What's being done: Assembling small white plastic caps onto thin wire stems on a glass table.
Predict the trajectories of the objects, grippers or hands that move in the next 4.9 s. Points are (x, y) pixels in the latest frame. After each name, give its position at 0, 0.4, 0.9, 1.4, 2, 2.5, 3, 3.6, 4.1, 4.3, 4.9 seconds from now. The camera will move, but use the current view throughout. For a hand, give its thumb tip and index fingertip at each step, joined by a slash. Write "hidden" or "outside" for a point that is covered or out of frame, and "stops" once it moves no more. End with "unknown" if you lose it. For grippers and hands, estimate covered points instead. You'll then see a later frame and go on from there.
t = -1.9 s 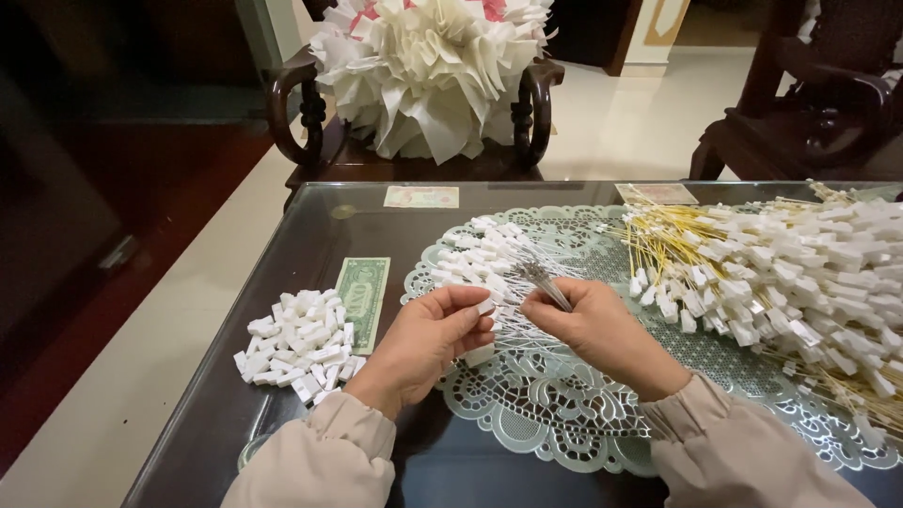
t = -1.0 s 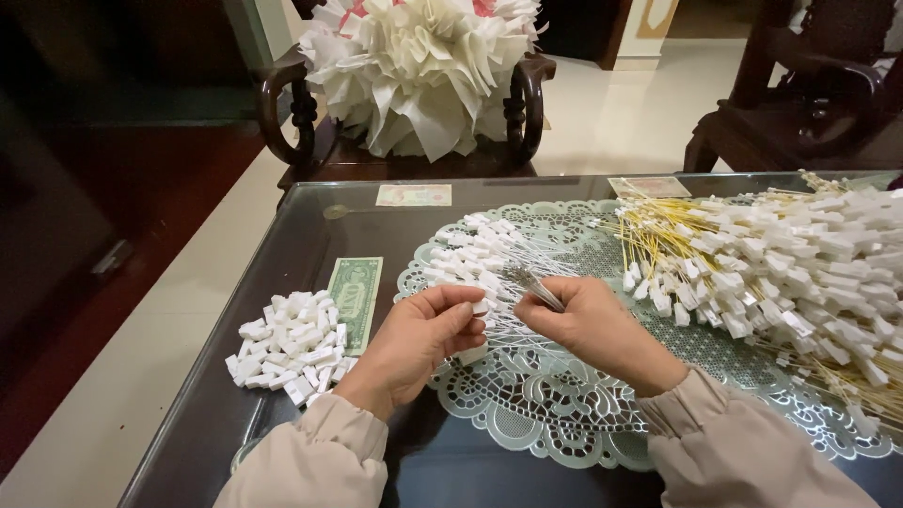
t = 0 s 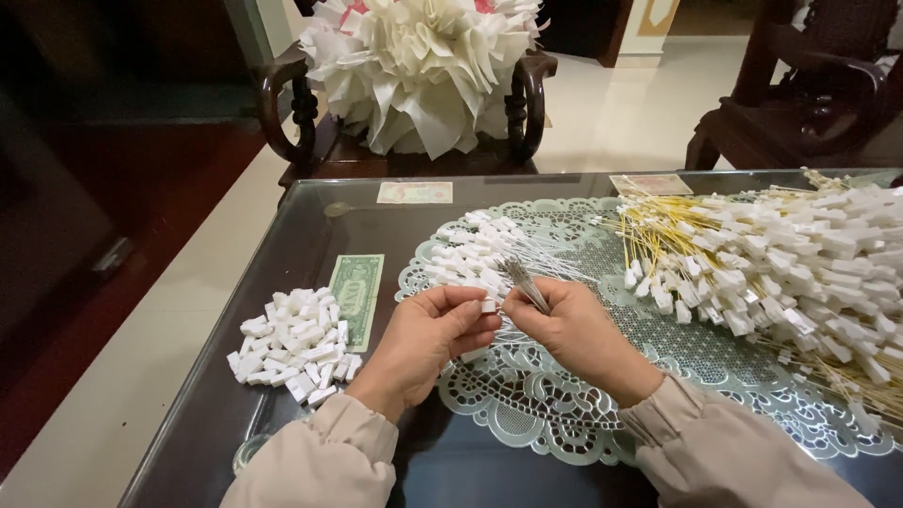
bundle of thin silver wire stems: (532, 292) (532, 284) (552, 278) (520, 304) (532, 288) (532, 286) (532, 293) (543, 289) (546, 290) (546, 293) (539, 296)
small white plastic cap: hidden hidden hidden hidden hidden hidden hidden (422, 317) (478, 301) (481, 300) (494, 304)
left hand: (477, 304)/(485, 298) (476, 301)/(485, 292) (473, 291)/(465, 266) (484, 287)/(489, 278) (478, 294)/(483, 297) (470, 300)/(474, 303) (347, 340)/(350, 330) (425, 326)/(419, 319) (468, 291)/(468, 290) (467, 290)/(466, 292) (483, 297)/(474, 296)
right hand: (512, 313)/(502, 315) (509, 303)/(506, 318) (536, 290)/(530, 320) (501, 316)/(518, 351) (510, 301)/(512, 319) (515, 295)/(515, 316) (505, 314)/(495, 332) (512, 314)/(510, 320) (519, 308)/(518, 324) (518, 308)/(523, 332) (515, 318)/(519, 331)

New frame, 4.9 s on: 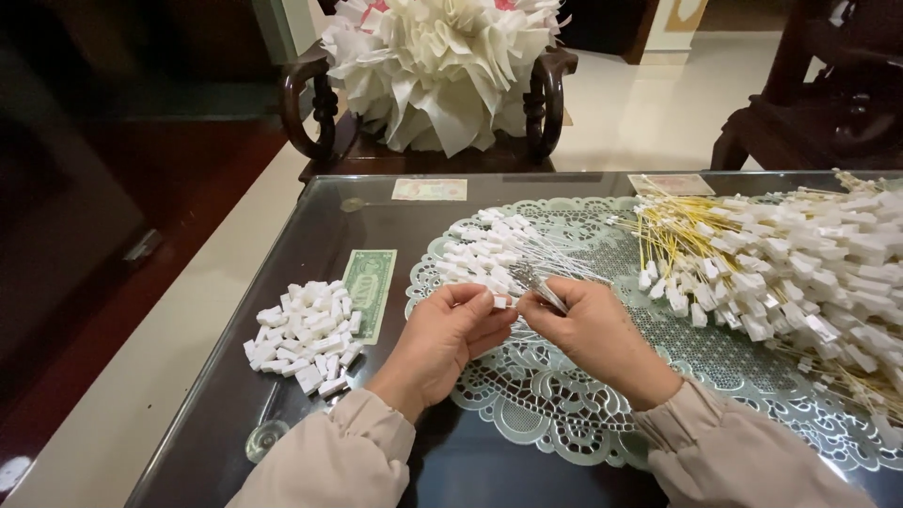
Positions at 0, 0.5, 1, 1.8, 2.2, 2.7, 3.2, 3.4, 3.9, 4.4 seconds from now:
left hand: (492, 293)/(483, 292) (492, 285)/(480, 285) (510, 293)/(501, 271) (498, 297)/(502, 297) (495, 293)/(500, 305) (358, 357)/(342, 347) (439, 322)/(438, 308) (481, 288)/(488, 275) (469, 284)/(485, 284) (475, 285)/(488, 291)
right hand: (523, 315)/(526, 328) (522, 299)/(523, 328) (534, 307)/(539, 343) (521, 295)/(526, 324) (528, 285)/(523, 308) (528, 307)/(543, 334) (530, 313)/(527, 317) (532, 304)/(529, 310) (529, 309)/(535, 331) (532, 307)/(543, 334)

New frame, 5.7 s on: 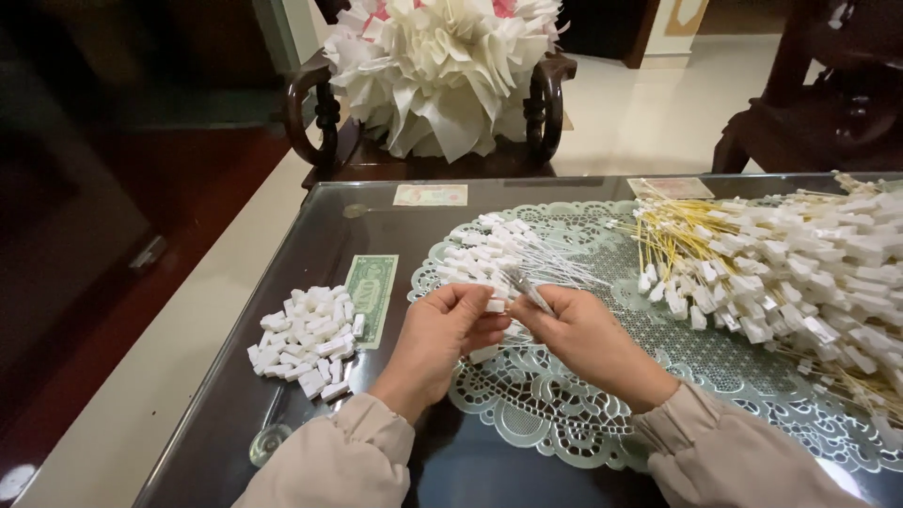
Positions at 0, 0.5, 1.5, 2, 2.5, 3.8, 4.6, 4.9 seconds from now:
bundle of thin silver wire stems: (535, 295) (539, 294) (545, 284) (552, 284) (546, 290) (547, 300) stops
small white plastic cap: (333, 391) (333, 391) (333, 391) (333, 391) hidden (484, 314) stops
left hand: (490, 286)/(493, 297) (502, 289)/(499, 277) (496, 294)/(501, 302) (383, 307)/(391, 287) (337, 390)/(342, 392) (498, 333)/(497, 308) (505, 327)/(501, 304) (505, 323)/(502, 301)
right hand: (514, 308)/(523, 335) (518, 308)/(523, 344) (520, 300)/(517, 303) (529, 306)/(528, 327) (527, 309)/(530, 335) (534, 324)/(543, 337) (519, 328)/(528, 339) (525, 322)/(524, 333)

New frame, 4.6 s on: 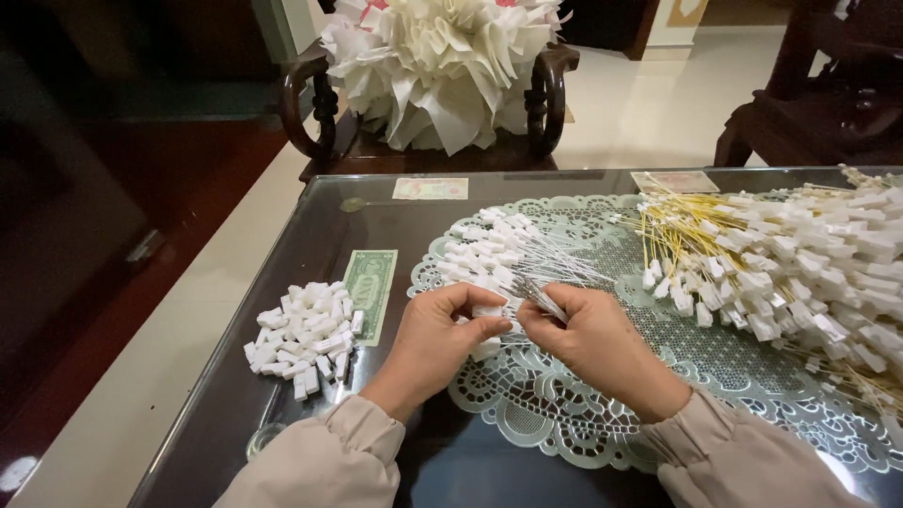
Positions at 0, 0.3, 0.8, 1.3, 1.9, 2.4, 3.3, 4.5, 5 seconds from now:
bundle of thin silver wire stems: (546, 302) (548, 297) (549, 299) (550, 300) (539, 304) (644, 230) (563, 277) (543, 302) (543, 303)
left hand: (509, 326)/(504, 303) (508, 322)/(506, 299) (510, 319)/(512, 296) (503, 316)/(507, 295) (510, 324)/(508, 298) (470, 309)/(457, 271) (378, 316)/(378, 299) (494, 314)/(505, 309) (494, 313)/(503, 312)
right hand: (523, 327)/(532, 338) (529, 320)/(528, 332) (527, 315)/(538, 334) (528, 315)/(546, 338) (527, 316)/(538, 333) (620, 233)/(596, 248) (538, 287)/(555, 321) (520, 312)/(532, 339) (521, 318)/(531, 337)

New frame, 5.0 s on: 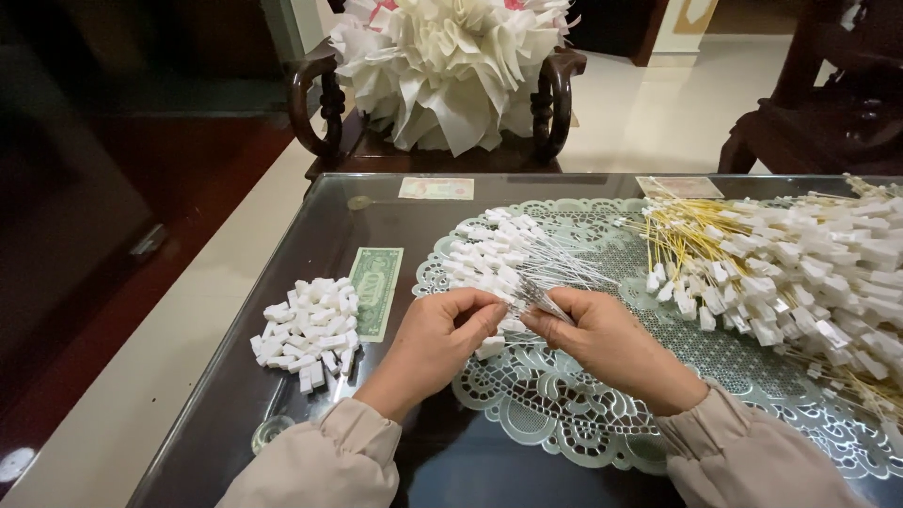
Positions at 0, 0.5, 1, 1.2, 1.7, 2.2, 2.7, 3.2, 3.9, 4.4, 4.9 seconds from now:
bundle of thin silver wire stems: (549, 305) (566, 292) (564, 298) (564, 300) (550, 306) (551, 304) (544, 308) (548, 303) (543, 299) (576, 274) (553, 291)
small white plastic cap: hidden (490, 298) (495, 306) (499, 307) (505, 313) (508, 315) (513, 321) (509, 310) (512, 306) hidden hidden
left hand: (501, 313)/(509, 313) (490, 306)/(494, 292) (496, 313)/(500, 296) (500, 318)/(504, 299) (504, 324)/(506, 307) (507, 322)/(509, 303) (508, 327)/(509, 310) (505, 314)/(509, 299) (507, 311)/(509, 297) (508, 301)/(506, 278) (505, 296)/(511, 299)
right hand: (527, 320)/(537, 338) (535, 310)/(541, 329) (544, 312)/(555, 334) (546, 315)/(554, 335) (538, 319)/(534, 334) (529, 322)/(529, 336) (530, 326)/(526, 340) (529, 323)/(524, 329) (523, 313)/(526, 337) (554, 286)/(556, 325) (531, 304)/(532, 328)

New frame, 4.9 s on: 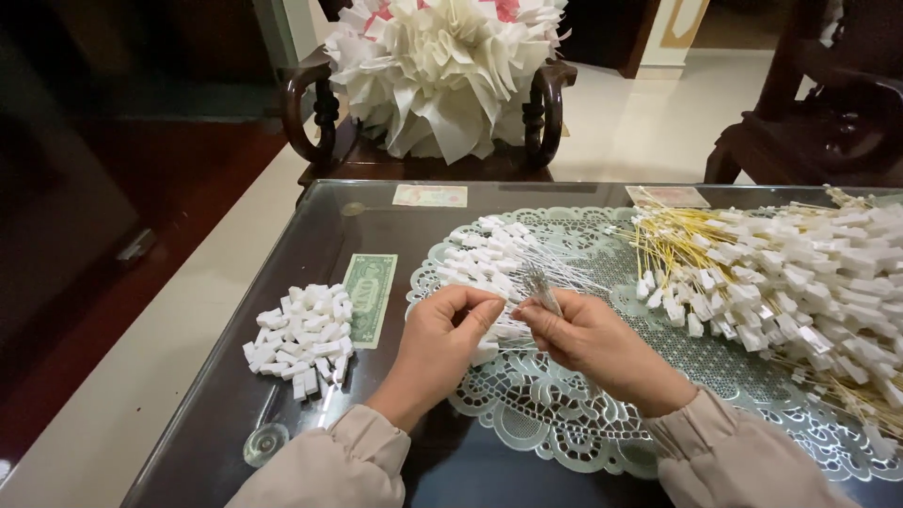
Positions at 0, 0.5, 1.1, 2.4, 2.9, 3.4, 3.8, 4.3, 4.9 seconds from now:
bundle of thin silver wire stems: (546, 296) (555, 299) (550, 297) (561, 303) (553, 306) (539, 311) (586, 269) (532, 316) (548, 292)
left hand: (499, 302)/(505, 305) (321, 345)/(337, 334) (353, 379)/(388, 364) (497, 323)/(507, 298) (505, 325)/(513, 303) (512, 330)/(511, 315) (486, 310)/(489, 295) (510, 308)/(510, 304) (504, 307)/(507, 310)
right hand: (525, 310)/(526, 334) (531, 314)/(543, 344) (528, 315)/(535, 339) (531, 317)/(552, 347) (530, 329)/(544, 346) (519, 323)/(541, 352) (555, 290)/(545, 315) (510, 325)/(527, 365) (531, 305)/(522, 320)

